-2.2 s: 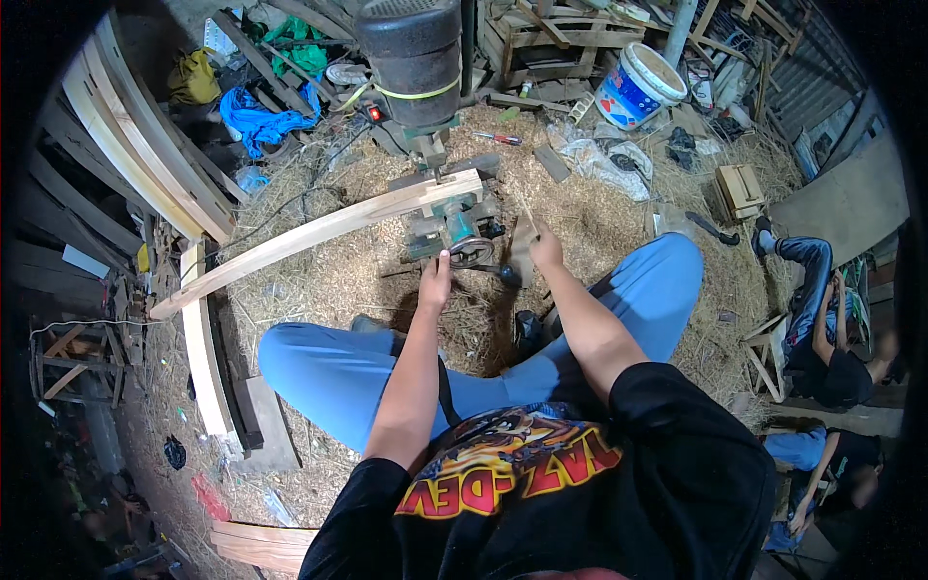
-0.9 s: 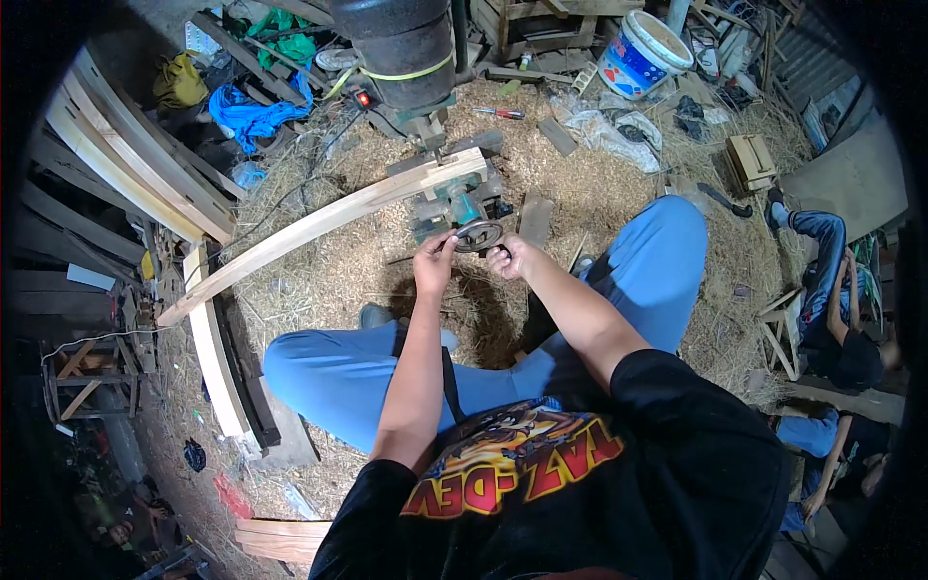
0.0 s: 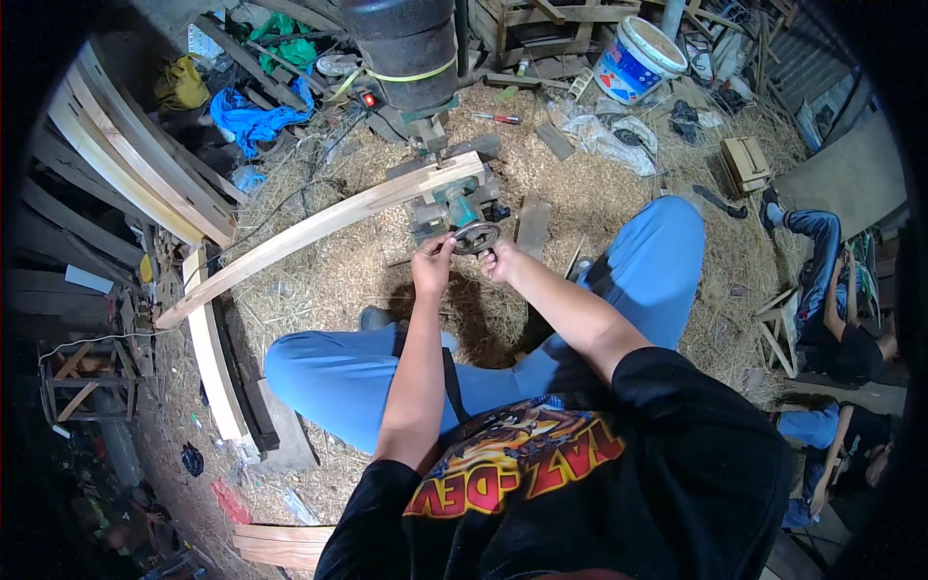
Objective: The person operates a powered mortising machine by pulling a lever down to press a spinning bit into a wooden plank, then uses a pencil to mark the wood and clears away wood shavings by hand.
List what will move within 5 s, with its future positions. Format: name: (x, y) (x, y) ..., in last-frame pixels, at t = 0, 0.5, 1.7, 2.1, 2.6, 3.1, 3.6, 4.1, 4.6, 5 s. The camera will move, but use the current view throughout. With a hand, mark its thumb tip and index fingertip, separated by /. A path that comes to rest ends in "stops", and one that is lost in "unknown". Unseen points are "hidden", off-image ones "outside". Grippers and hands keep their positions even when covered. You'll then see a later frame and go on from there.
green machine lever with black grip: (463, 35) (463, 35) outside outside (563, 36) (520, 108) (477, 98) (491, 112) (497, 134) (514, 163)
left hand: (452, 241)/(450, 236) (441, 241)/(439, 235) (430, 15)/outside (429, 17)/outside (439, 187)/(422, 178) (472, 231)/(457, 238) (476, 233)/(460, 237) (480, 229)/(458, 244) (484, 232)/(464, 245) (487, 227)/(469, 244)
right hand: (484, 235)/(485, 245) (476, 237)/(477, 250) outside outside outside/(492, 29) (585, 126)/(527, 158) (503, 125)/(495, 114) (511, 140)/(532, 147) (520, 170)/(534, 187) (525, 197)/(535, 209)

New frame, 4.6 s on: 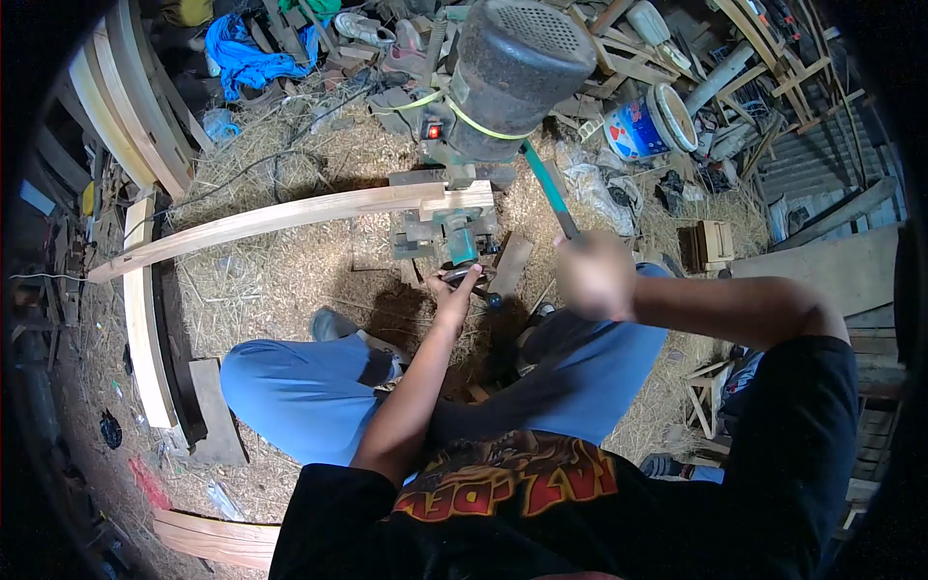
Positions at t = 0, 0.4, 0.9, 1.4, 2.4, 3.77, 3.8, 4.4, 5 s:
thin wooden stick: (542, 294) (542, 294) (542, 294) (542, 294) (542, 294) (541, 289) (541, 289) (512, 225) (448, 198)
green machine lever with black grip: (555, 200) (547, 224) (542, 217) (575, 208) (566, 67) (566, 67) (566, 67) (566, 67) hidden
left hand: (476, 267)/(445, 269) (482, 265)/(452, 270) (471, 260)/(438, 262) (469, 259)/(450, 255) (451, 266)/(444, 255) (522, 299)/(520, 291) (522, 299)/(522, 291) (445, 288)/(432, 249) (450, 289)/(436, 256)
right hand: (557, 239)/(562, 257) (543, 258)/(546, 270) (538, 255)/(541, 260) (582, 246)/(577, 241) (542, 167)/(528, 175) (524, 303)/(526, 303) (528, 300)/(530, 299) (521, 253)/(520, 240) (474, 223)/(460, 204)

